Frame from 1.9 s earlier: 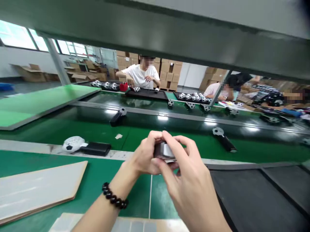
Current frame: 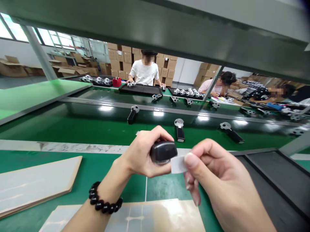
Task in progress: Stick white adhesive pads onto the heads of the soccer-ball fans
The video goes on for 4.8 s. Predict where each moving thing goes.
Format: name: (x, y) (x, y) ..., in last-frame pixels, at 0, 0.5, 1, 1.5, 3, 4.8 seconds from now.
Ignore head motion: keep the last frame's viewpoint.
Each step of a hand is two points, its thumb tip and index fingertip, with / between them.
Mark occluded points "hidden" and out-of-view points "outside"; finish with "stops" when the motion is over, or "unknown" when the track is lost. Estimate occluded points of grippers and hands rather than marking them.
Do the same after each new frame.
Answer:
soccer-ball fan with black handle: (162, 152) (158, 153) (158, 153) (159, 154) (183, 128) (183, 128)
soccer-ball fan with black handle: (133, 114) (133, 114) (133, 114) (133, 114) (164, 114) (163, 143)
white adhesive pad: (178, 165) (168, 159) (168, 159) (167, 159) (190, 137) hidden
left hand: (176, 163)/(170, 145) (170, 166)/(168, 146) (170, 165)/(168, 147) (171, 167)/(168, 147) (169, 126)/(169, 123) (178, 149)/(171, 136)
right hand: (186, 153)/(191, 169) (170, 148)/(177, 162) (171, 147)/(176, 162) (169, 148)/(174, 164) (175, 147)/(177, 145) unknown

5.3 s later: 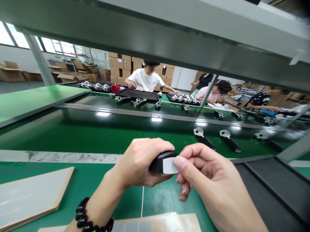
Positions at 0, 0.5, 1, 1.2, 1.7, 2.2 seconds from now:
white adhesive pad: (170, 166) (170, 166) (171, 167) (171, 167) (169, 166) (162, 172)
left hand: (178, 168)/(175, 156) (178, 169)/(174, 157) (179, 171)/(175, 157) (180, 172)/(174, 158) (178, 172)/(174, 158) (175, 186)/(158, 138)
right hand: (172, 155)/(179, 167) (172, 155)/(178, 166) (172, 155)/(179, 167) (173, 154)/(180, 167) (177, 154)/(178, 168) (140, 177)/(151, 164)

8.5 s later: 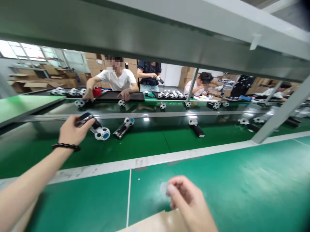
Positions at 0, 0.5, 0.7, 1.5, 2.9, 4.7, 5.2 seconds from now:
soccer-ball fan with black handle: (92, 126) (118, 179) (113, 176) (115, 177) (111, 179) (162, 130) (162, 130)
soccer-ball fan with black handle: (124, 128) (124, 128) (124, 128) (124, 128) (124, 128) (129, 143) (124, 153)
white adhesive pad: (165, 189) (138, 183) (116, 178) (112, 181) (115, 179) (154, 140) (154, 140)
left hand: (95, 119)/(85, 122) (148, 176)/(140, 162) (141, 171)/(136, 160) (136, 168)/(136, 162) (141, 183)/(134, 162) (135, 151)/(125, 140) (133, 161)/(121, 147)

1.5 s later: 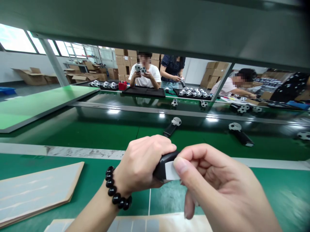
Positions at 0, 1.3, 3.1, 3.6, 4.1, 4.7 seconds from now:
soccer-ball fan with black handle: (164, 166) (162, 167) (189, 127) stops
soccer-ball fan with black handle: (172, 127) (172, 127) (153, 135) (151, 143) (154, 158) (154, 157)
white adhesive pad: (172, 170) (165, 168) (184, 136) stops
left hand: (173, 161)/(175, 155) (178, 177)/(174, 155) (164, 143)/(155, 131) (167, 152)/(155, 137) (165, 154)/(164, 149) (163, 155)/(163, 149)
right hand: (175, 156)/(173, 174) (170, 150)/(163, 163) unknown

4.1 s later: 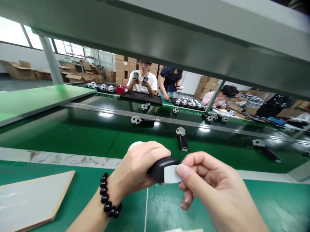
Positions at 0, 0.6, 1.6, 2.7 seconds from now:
soccer-ball fan with black handle: (161, 169) (159, 168) (165, 147) (165, 147)
soccer-ball fan with black handle: (142, 121) (142, 121) (142, 121) (145, 153)
white adhesive pad: (171, 174) (169, 171) (166, 154) (166, 154)
left hand: (171, 166)/(171, 160) (168, 167)/(169, 160) (148, 156)/(153, 144) (155, 135)/(149, 129)
right hand: (172, 164)/(182, 177) (191, 149)/(182, 166) (159, 134)/(161, 130) outside

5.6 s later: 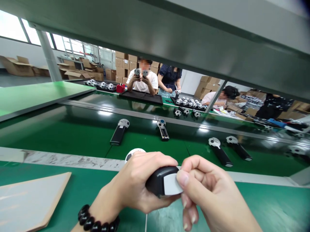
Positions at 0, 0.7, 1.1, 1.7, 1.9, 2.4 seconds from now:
soccer-ball fan with black handle: (159, 180) (159, 179) (158, 180) (159, 179) (158, 179) (166, 168)
white adhesive pad: (172, 184) (170, 184) (171, 184) (172, 183) (166, 183) (175, 168)
left hand: (176, 193)/(177, 172) (178, 190)/(178, 171) (179, 191)/(178, 170) (178, 190)/(177, 169) (177, 196)/(175, 150) (171, 177)/(170, 136)
right hand: (166, 175)/(182, 184) (165, 173)/(181, 183) (166, 174)/(182, 182) (180, 161)/(179, 178) (187, 154)/(180, 170) (162, 176)/(161, 160)

